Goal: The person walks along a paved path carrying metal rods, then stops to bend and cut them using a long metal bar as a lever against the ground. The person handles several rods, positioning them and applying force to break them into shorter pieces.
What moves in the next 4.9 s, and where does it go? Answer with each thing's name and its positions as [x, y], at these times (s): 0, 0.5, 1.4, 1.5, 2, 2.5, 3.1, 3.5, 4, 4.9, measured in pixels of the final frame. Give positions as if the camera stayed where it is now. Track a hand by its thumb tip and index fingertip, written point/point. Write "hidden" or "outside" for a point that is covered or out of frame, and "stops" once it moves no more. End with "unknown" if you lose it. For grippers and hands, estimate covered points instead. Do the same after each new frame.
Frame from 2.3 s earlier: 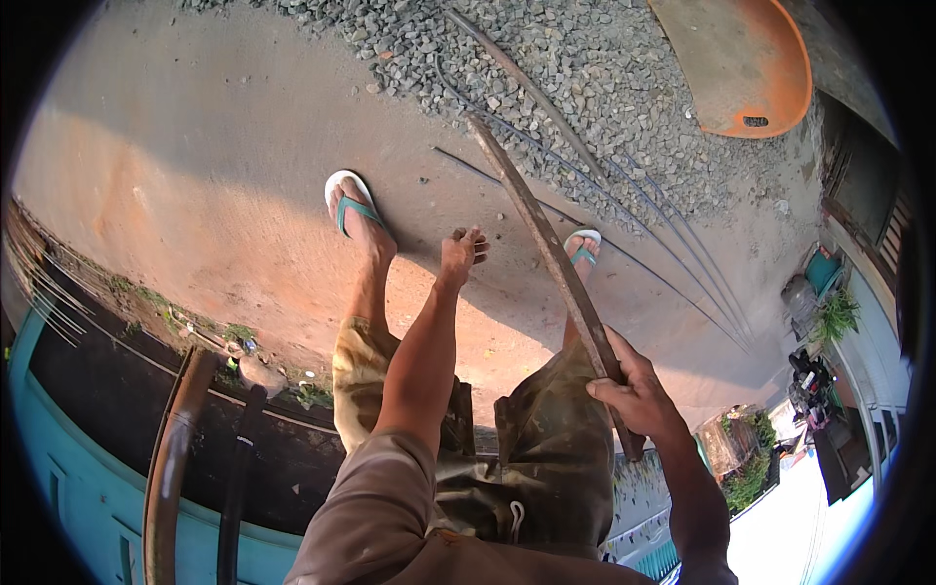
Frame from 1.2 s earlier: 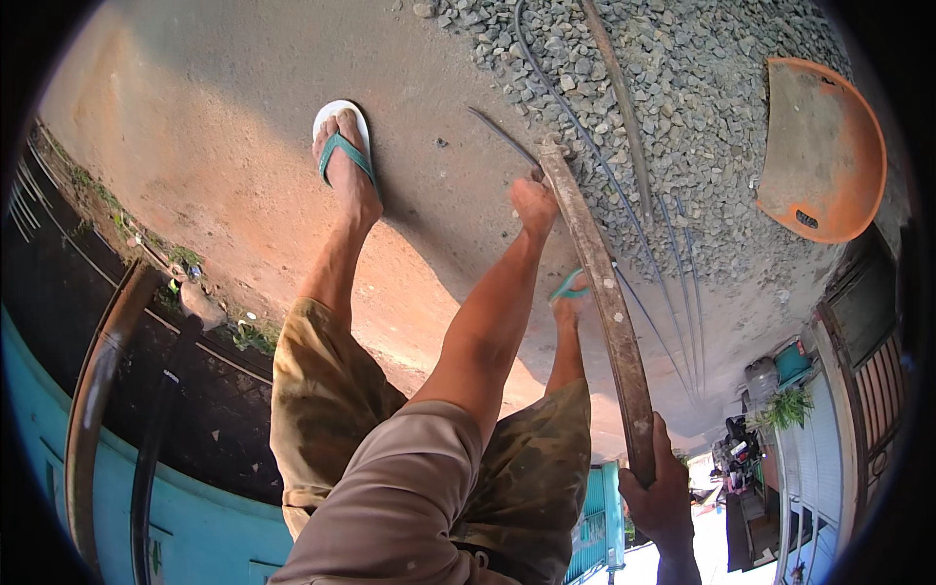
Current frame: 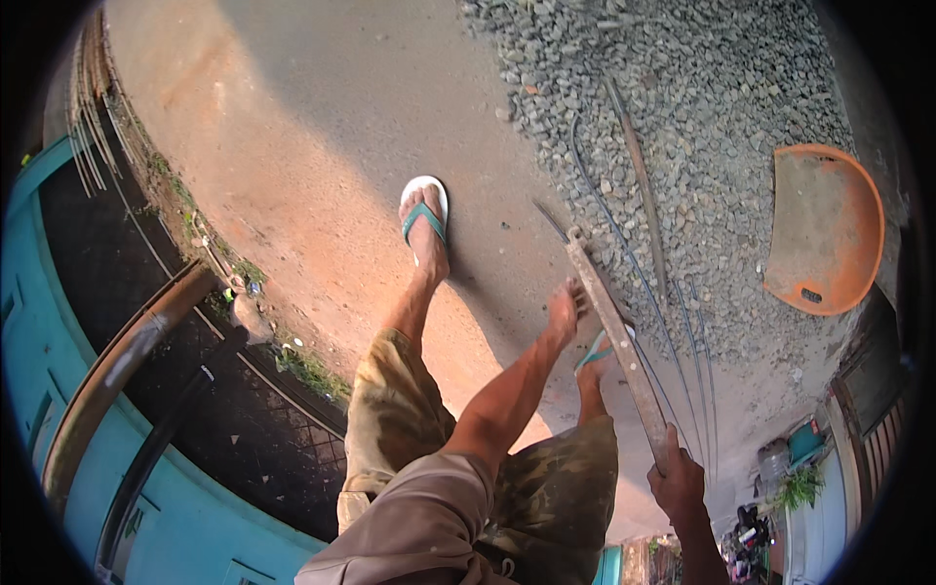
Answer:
long flat steel bending bar with notched head: [622, 344] [612, 337] [671, 369] [701, 375] [809, 345] [813, 273] [790, 316] [778, 333] [673, 300] [574, 270]
thin steel rod with bent tip: [641, 278] [641, 278] [641, 278] [641, 278] [641, 278] [655, 293] [630, 315] [621, 311] [615, 327] [599, 306]
left hand: [568, 276]/[578, 282] [617, 329]/[606, 328] [472, 327]/[464, 317] [473, 323]/[462, 314] [598, 248]/[587, 246] [594, 203]/[587, 214] [583, 257]/[575, 260] [588, 286]/[584, 291] [579, 260]/[576, 261] [575, 258]/[574, 257]
right hand: [661, 470]/[674, 427] [659, 446]/[648, 439] [688, 428]/[698, 377] [713, 434]/[726, 383] [832, 457]/[814, 415] [864, 428]/[845, 401] [830, 437]/[809, 386] [814, 427]/[790, 376] [770, 426]/[756, 338] [655, 424]/[651, 311]

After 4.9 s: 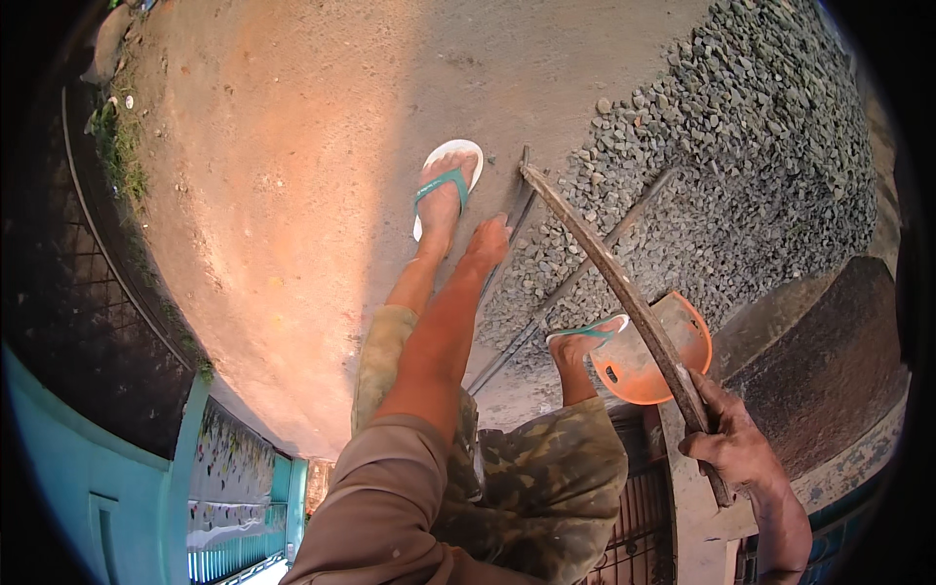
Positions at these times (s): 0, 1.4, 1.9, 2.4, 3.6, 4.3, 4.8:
long flat steel bending bar with notched head: [641, 314] [520, 317] [574, 329] [603, 314] [576, 330] [544, 321] [541, 321]
thin dark steel rod: [486, 285] [486, 285] [486, 285] [491, 276] [476, 297] [464, 308] [474, 317]
thin steel rod with bent tip: [493, 281] [474, 316] stops
left hand: [506, 229]/[501, 225] [548, 321]/[532, 315] [519, 250]/[506, 251] [519, 216]/[511, 216] [507, 212]/[504, 215] [504, 211]/[492, 215] [500, 221]/[500, 230]
right hand: [690, 451]/[679, 382] [508, 440]/[527, 395] [575, 445]/[592, 397] [628, 459]/[638, 399] [583, 465]/[599, 402] [541, 467]/[564, 409] [533, 454]/[550, 404]

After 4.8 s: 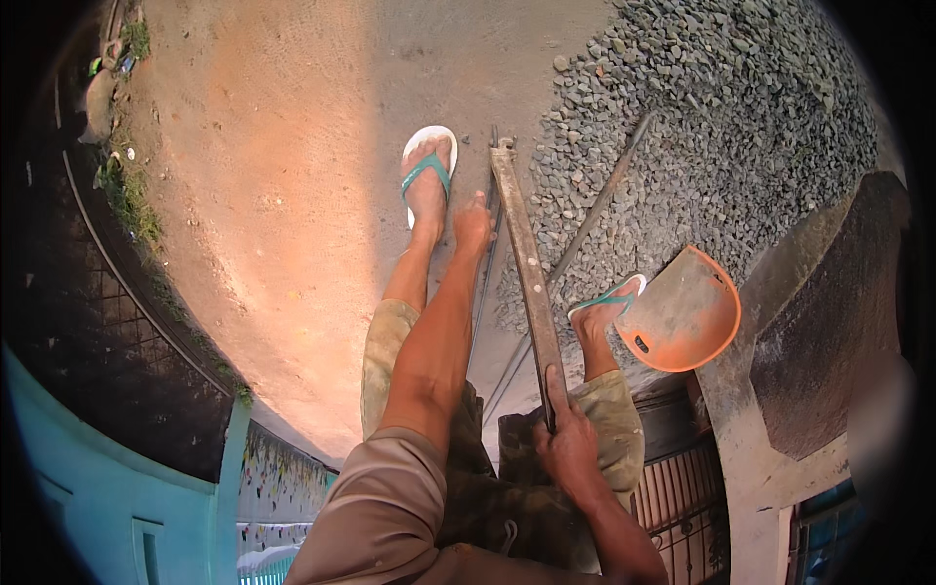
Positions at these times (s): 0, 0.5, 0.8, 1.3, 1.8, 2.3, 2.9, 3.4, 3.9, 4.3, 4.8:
long flat steel bending bar with notched head: [534, 285] [502, 283] [530, 318] [374, 344] [459, 309] [474, 323] [464, 350] [457, 346] [450, 328] [438, 326] [461, 391]
short metal pipe: [603, 200] [603, 200] [603, 200] [603, 200] [603, 200] [603, 200] [603, 200] [603, 200] [603, 200] [580, 202] [675, 373]
thin dark steel rod: [481, 300] [481, 300] [481, 300] [481, 300] [481, 300] [481, 300] [481, 300] [481, 300] [488, 311] [517, 263] [645, 375]
thin steel rod with bent tip: [484, 300] [484, 300] [484, 300] [484, 300] [484, 300] [484, 300] [484, 300] [484, 300] [489, 310] [519, 262] [644, 373]
thin straight steel rod: [506, 373] [506, 373] [506, 373] [506, 373] [506, 373] [527, 358] [521, 351] [484, 306] [494, 325] [524, 276] [651, 404]
thin straight steel rod: [513, 376] [513, 376] [513, 376] [513, 376] [513, 376] [559, 374] [545, 364] [510, 324] [520, 338] [559, 303] [692, 469]
left hand: [487, 198]/[491, 208] [509, 287]/[483, 270] [529, 262]/[528, 267] [400, 277]/[447, 274] [428, 372]/[447, 351] [451, 366]/[464, 351] [459, 368]/[467, 354] [461, 358]/[467, 345] [449, 344]/[464, 329] [445, 331]/[457, 318] [501, 353]/[494, 356]
right hand: [545, 427]/[555, 370] [492, 406]/[505, 363] [541, 440]/[570, 389] [534, 379]/[543, 372] [532, 325]/[541, 325] [531, 322]/[540, 323] [514, 322]/[525, 321] [467, 262]/[484, 255] [476, 258]/[487, 250] [510, 291]/[518, 280] [620, 407]/[637, 391]

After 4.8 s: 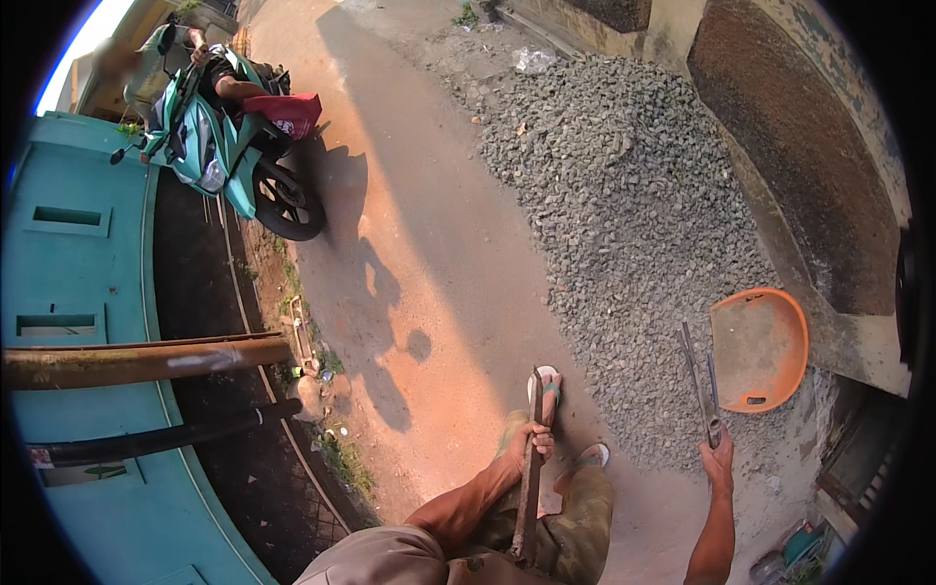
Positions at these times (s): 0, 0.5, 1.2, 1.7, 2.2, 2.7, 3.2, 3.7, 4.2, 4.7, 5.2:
long flat steel bending bar with notched head: [531, 453] [434, 265] [273, 85] [255, 46] [267, 20] outside outside outside outside outside [307, 1]
short metal pipe: [714, 388] [713, 349] [548, 30] outside outside outside outside outside outside outside outside
thin dark steel rod: [702, 409] [696, 372] [553, 45] outside outside outside outside outside outside outside outside
thin steel rod with bent tip: [705, 409] [701, 371] [555, 41] outside outside outside outside outside outside outside outside
thin straight steel rod: [709, 421] hidden hidden hidden hidden hidden hidden hidden outside outside outside
thin straight steel rod: [712, 421] hidden hidden hidden hidden hidden hidden hidden outside outside outside
left hand: [541, 428]/[537, 430] [478, 260]/[468, 267] [329, 128]/[326, 136] [289, 87]/[289, 93] [289, 51]/[288, 54] [284, 11]/[283, 14] [287, 1]/[285, 3] outside outside [281, 6]/[282, 7] [296, 25]/[293, 26]
right hand: [701, 444]/[716, 426] [702, 418]/[720, 388] [559, 75]/[591, 80] [448, 8]/[466, 9] outside outside outside outside outside outside outside

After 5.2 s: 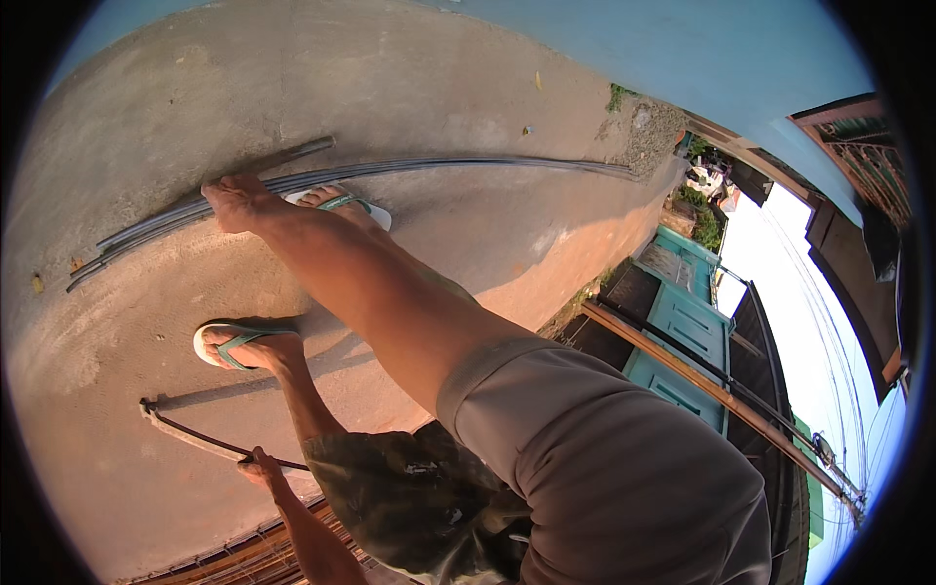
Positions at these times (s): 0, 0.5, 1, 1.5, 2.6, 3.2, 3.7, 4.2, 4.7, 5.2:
long flat steel bending bar with notched head: [227, 449] [265, 355] [265, 355] [265, 355] [223, 387] [226, 506] [169, 554] [151, 572] [87, 510] [122, 498]
short metal pipe: [256, 167] [220, 219] [220, 219] [220, 219] [179, 235] [88, 228] [65, 138] [86, 156] stops
thin dark steel rod: [380, 168] [380, 168] [412, 226] [400, 223] [282, 101] stops
thin steel rod with bent tip: [380, 171] [380, 171] [412, 228] [400, 226] [281, 111] stops
thin straight steel rod: [395, 164] [395, 164] [428, 218] [421, 209] [339, 108] [339, 108] [339, 108] [289, 122] [306, 131] [306, 134]
thin straight steel rod: [395, 161] [395, 161] [432, 211] [425, 202] [310, 101] stops
left hand: [256, 449]/[251, 458] [201, 358]/[187, 366] [149, 309]/[171, 319] [73, 384]/[87, 404] [256, 381]/[252, 390] [280, 546]/[241, 526] unknown
right hand: [223, 208]/[225, 204] [207, 242]/[225, 211] [417, 207]/[427, 219] [364, 257]/[362, 224] [268, 200]/[265, 183] [156, 201]/[168, 167] [115, 113]/[118, 87] [116, 216]/[118, 194] [121, 216]/[120, 195] [113, 218]/[118, 203]

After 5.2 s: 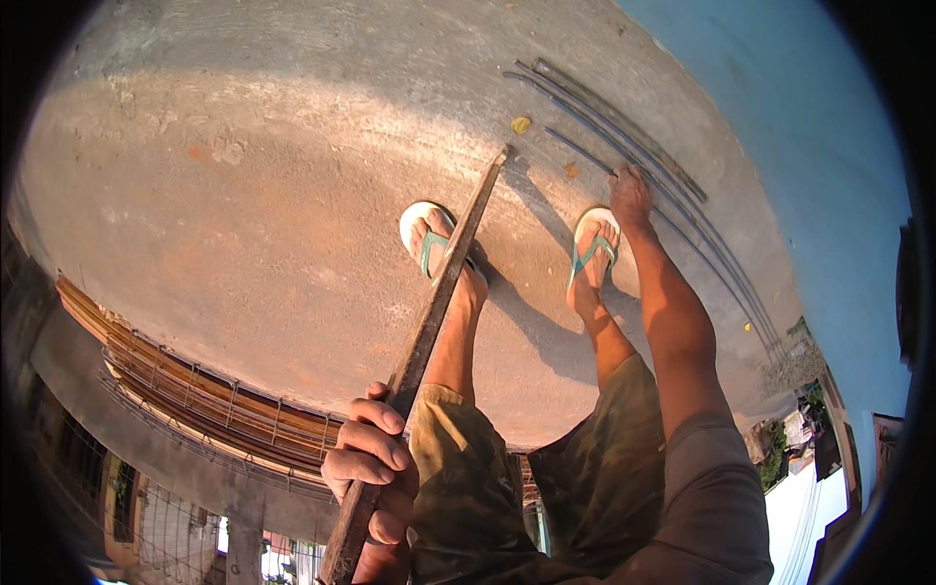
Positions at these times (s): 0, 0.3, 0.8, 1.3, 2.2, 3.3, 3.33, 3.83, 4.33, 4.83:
long flat steel bending bar with notched head: [424, 344] [422, 360] [346, 307] [252, 209] [254, 162] hidden hidden [72, 258] [178, 233] [209, 250]
short metal pipe: [629, 124] [629, 124] [629, 124] [629, 124] [629, 150] [732, 106] [738, 98] outside [263, 68] [336, 74]
thin straight steel rod: [680, 234] [657, 248] [649, 247] [653, 249] [641, 245] stops
left hand: [389, 552]/[385, 481] [401, 555]/[400, 483] [241, 492]/[290, 398] [122, 257]/[169, 252] [123, 184]/[127, 197] [94, 183]/[109, 182] [92, 180]/[106, 181] [133, 197]/[132, 204] [118, 207]/[112, 213] [92, 193]/[94, 222]
right hand: [608, 177]/[614, 172] [551, 171]/[556, 169] [542, 179]/[547, 175] [544, 181]/[546, 178] [680, 207]/[678, 187] [824, 214]/[795, 174] [843, 208]/[811, 167] unknown

